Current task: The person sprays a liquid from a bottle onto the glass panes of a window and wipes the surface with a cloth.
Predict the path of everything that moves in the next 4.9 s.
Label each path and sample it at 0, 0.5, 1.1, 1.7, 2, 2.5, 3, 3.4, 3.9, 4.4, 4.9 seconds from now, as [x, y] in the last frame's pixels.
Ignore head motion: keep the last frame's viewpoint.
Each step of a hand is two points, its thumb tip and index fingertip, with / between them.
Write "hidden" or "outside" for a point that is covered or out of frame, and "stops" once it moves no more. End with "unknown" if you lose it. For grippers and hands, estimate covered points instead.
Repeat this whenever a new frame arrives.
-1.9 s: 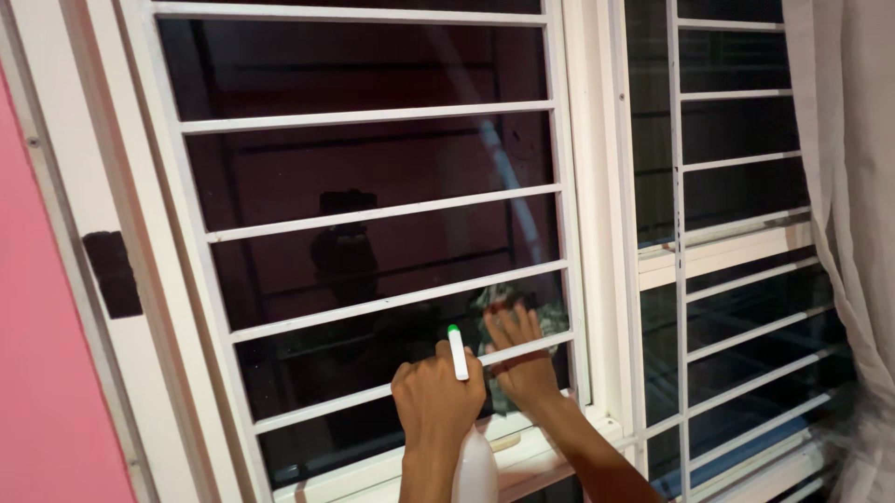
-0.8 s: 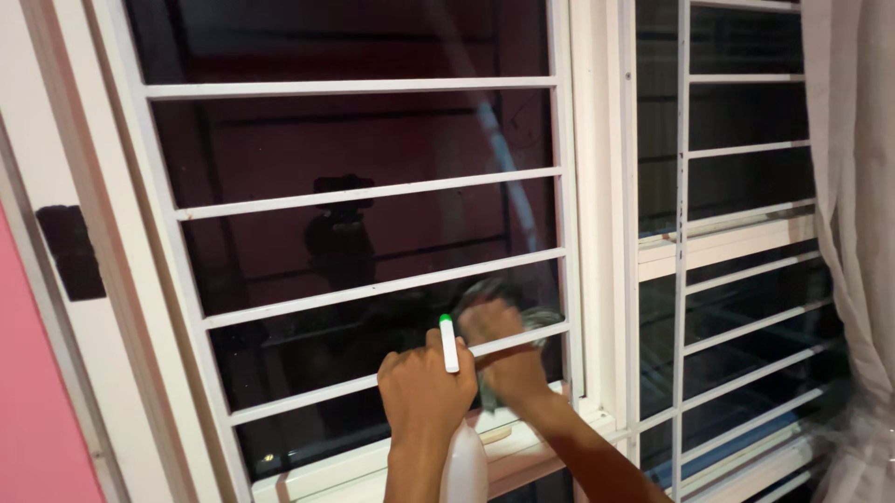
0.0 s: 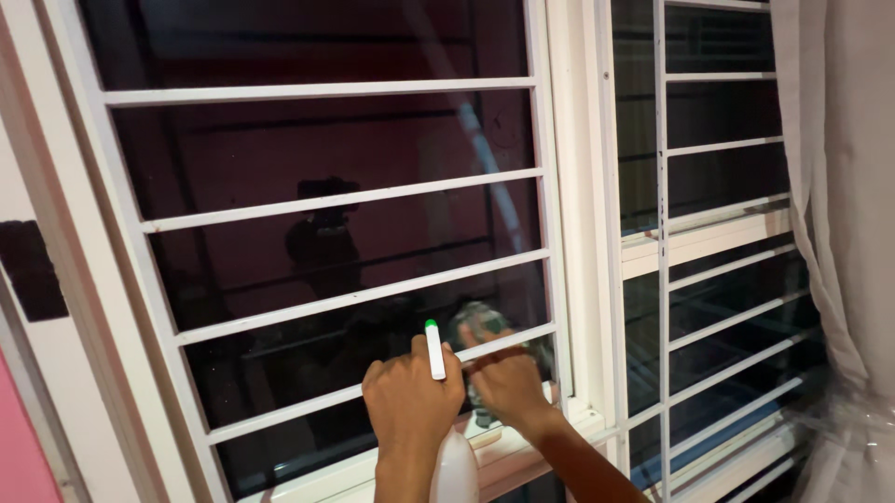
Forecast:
green patterned cloth: [481, 344] [498, 325] [492, 328] [491, 326] [500, 322] [511, 322] [510, 338] [504, 349] [496, 328] [491, 318] [495, 368]
right hand: [470, 358]/[470, 318] [478, 338]/[493, 298] [476, 328]/[483, 298] [476, 329]/[480, 301] [474, 323]/[488, 288] [489, 325]/[505, 289] [478, 319]/[508, 283] [474, 336]/[495, 297] [474, 320]/[481, 283] [485, 303]/[497, 300] [488, 385]/[499, 340]

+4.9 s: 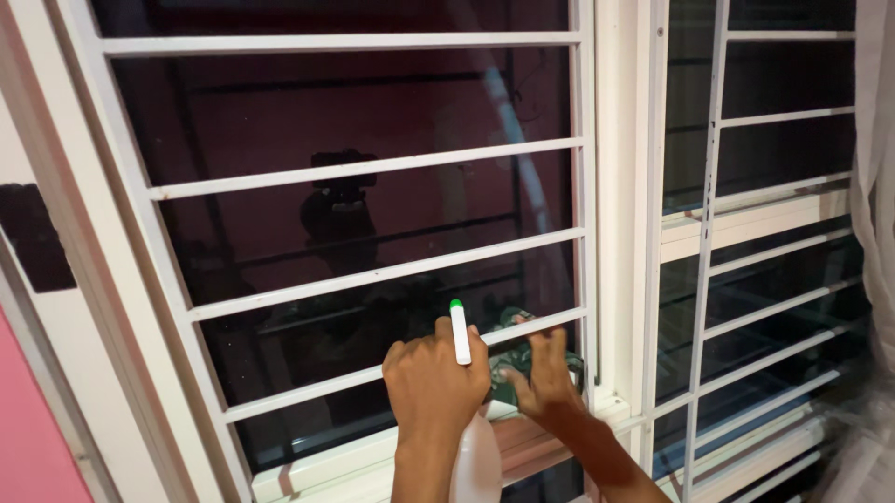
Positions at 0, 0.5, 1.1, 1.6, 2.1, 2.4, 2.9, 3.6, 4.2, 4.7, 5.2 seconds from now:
white spray bottle with green nozzle: [475, 426] [476, 426] [476, 425] [476, 429] [476, 431] [475, 431] [471, 422] [453, 402] [447, 397] [462, 394] [447, 400]
green patterned cloth: [515, 355] [518, 295] [520, 325] [525, 316] [528, 298] [530, 319] [535, 334] [539, 332] [549, 309] [533, 283] [484, 260]
left hand: [468, 327]/[453, 348] [471, 330]/[456, 351] [469, 328]/[452, 351] [471, 329]/[453, 351] [471, 333]/[454, 354] [470, 331]/[452, 352] [484, 329]/[476, 315] [491, 303]/[485, 333] [482, 301]/[471, 316] [469, 300]/[465, 322] [447, 307]/[439, 314]
right hand: [507, 373]/[521, 326] [487, 320]/[509, 270] [485, 350]/[495, 304] [493, 348]/[505, 297] [498, 321]/[518, 275] [499, 353]/[513, 304] [506, 364]/[517, 317] [509, 361]/[516, 358] [516, 326]/[540, 287] [501, 300]/[521, 257] [458, 300]/[458, 255]

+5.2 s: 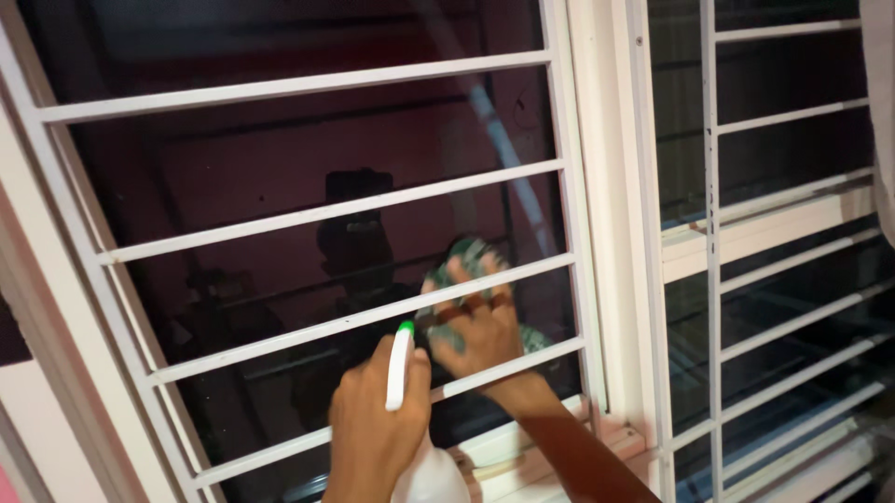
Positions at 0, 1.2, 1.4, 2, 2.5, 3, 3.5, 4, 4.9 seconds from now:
white spray bottle with green nozzle: [422, 456] [434, 474] stops
green patterned cloth: [466, 291] [480, 328] [515, 336] [492, 332] [504, 352] [530, 344] [512, 349] [509, 373] [509, 327]
left hand: [419, 350]/[413, 356] [428, 367]/[416, 384] [428, 367]/[416, 390] [432, 367]/[417, 390] [433, 370]/[419, 397] stops
right hand: [441, 334]/[435, 288] [462, 359]/[465, 306] [484, 370]/[494, 317] [465, 374]/[468, 322] [477, 407]/[477, 341] [492, 378]/[501, 322] [500, 388]/[500, 325] [482, 415]/[499, 338] [469, 359]/[503, 293]

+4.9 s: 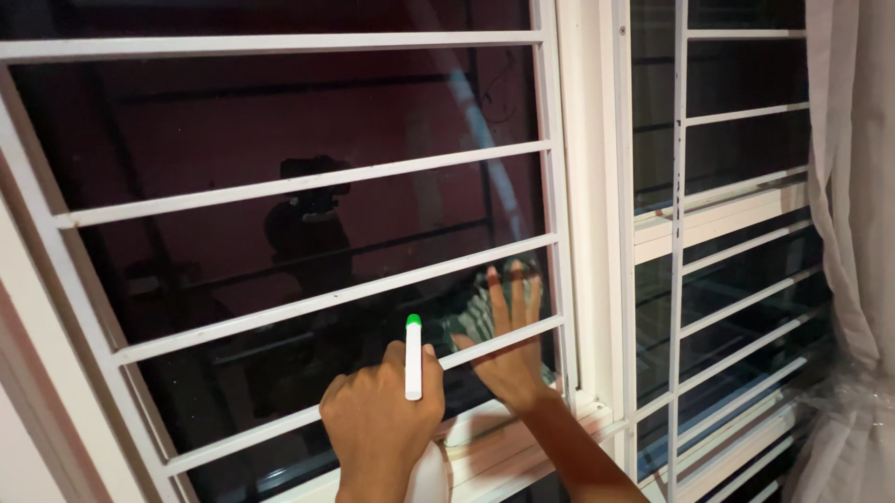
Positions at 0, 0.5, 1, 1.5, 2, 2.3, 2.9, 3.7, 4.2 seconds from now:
white spray bottle with green nozzle: [431, 453] [429, 458] [429, 457] [429, 466] [431, 480] [432, 493] [433, 480] stops
green patterned cloth: [494, 310] [469, 317] [482, 339] [490, 343] [505, 310] [488, 358] [502, 335] [440, 306] [425, 311]
left hand: [423, 348]/[406, 382] [423, 352]/[406, 383] [422, 347]/[406, 387] [424, 350]/[408, 390] [425, 355]/[410, 396] stops
right hand: [453, 343]/[489, 276] [453, 358]/[462, 289] [456, 376]/[466, 307] [470, 386]/[476, 316] [478, 345]/[505, 275] [476, 392]/[475, 323] [468, 370]/[487, 309] [435, 345]/[426, 302] [404, 351]/[390, 305]

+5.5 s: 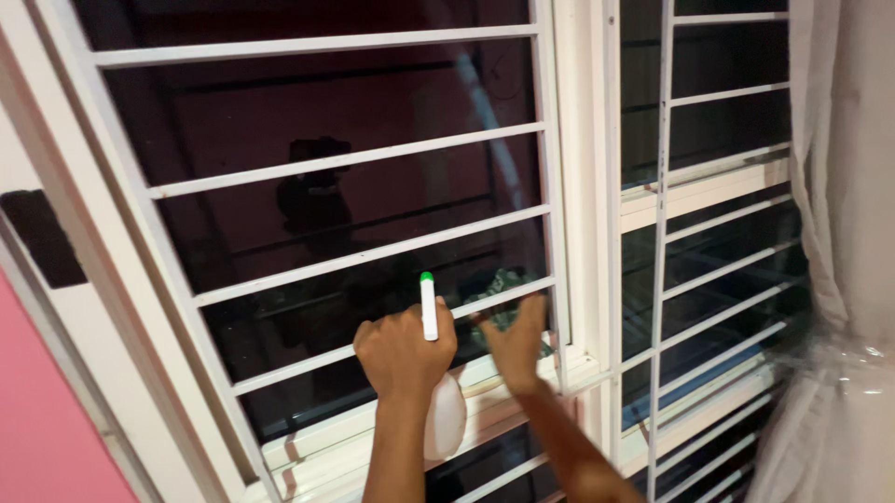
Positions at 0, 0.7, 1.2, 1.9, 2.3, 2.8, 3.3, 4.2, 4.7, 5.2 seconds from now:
green patterned cloth: [498, 303] [488, 293] [474, 300] [483, 284] [503, 263] [472, 249] [449, 258] [509, 313] [483, 341] [502, 350]
right hand: [472, 318]/[521, 291] [458, 304]/[482, 280] [451, 311]/[459, 281] [468, 312]/[478, 279] [475, 288]/[492, 258] [461, 273]/[462, 244] [450, 299]/[441, 265] [483, 345]/[531, 282] [485, 358]/[491, 329] [474, 359]/[491, 345]

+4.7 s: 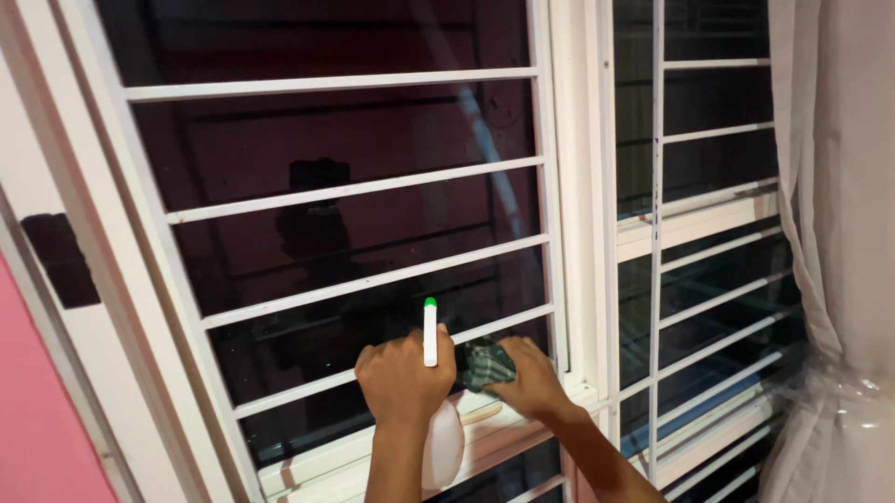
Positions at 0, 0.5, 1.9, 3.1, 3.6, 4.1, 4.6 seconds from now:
white spray bottle with green nozzle: [441, 411] [447, 415] [437, 452] [444, 449] [440, 432] [436, 427] [451, 421]
green patterned cloth: [482, 365] [501, 374] [497, 294] [497, 297] [489, 299] [492, 295] [503, 296]
left hand: [438, 326]/[425, 362] [444, 326]/[430, 357] [416, 384]/[416, 386] [436, 385]/[432, 384] [435, 372]/[432, 373] [438, 356]/[431, 356] [440, 357]/[433, 343]
right hand: [484, 382]/[491, 353] [473, 383]/[490, 369] [465, 317]/[494, 264] [469, 319]/[493, 268] [471, 333]/[478, 274] [473, 327]/[484, 278] [475, 314]/[496, 271]

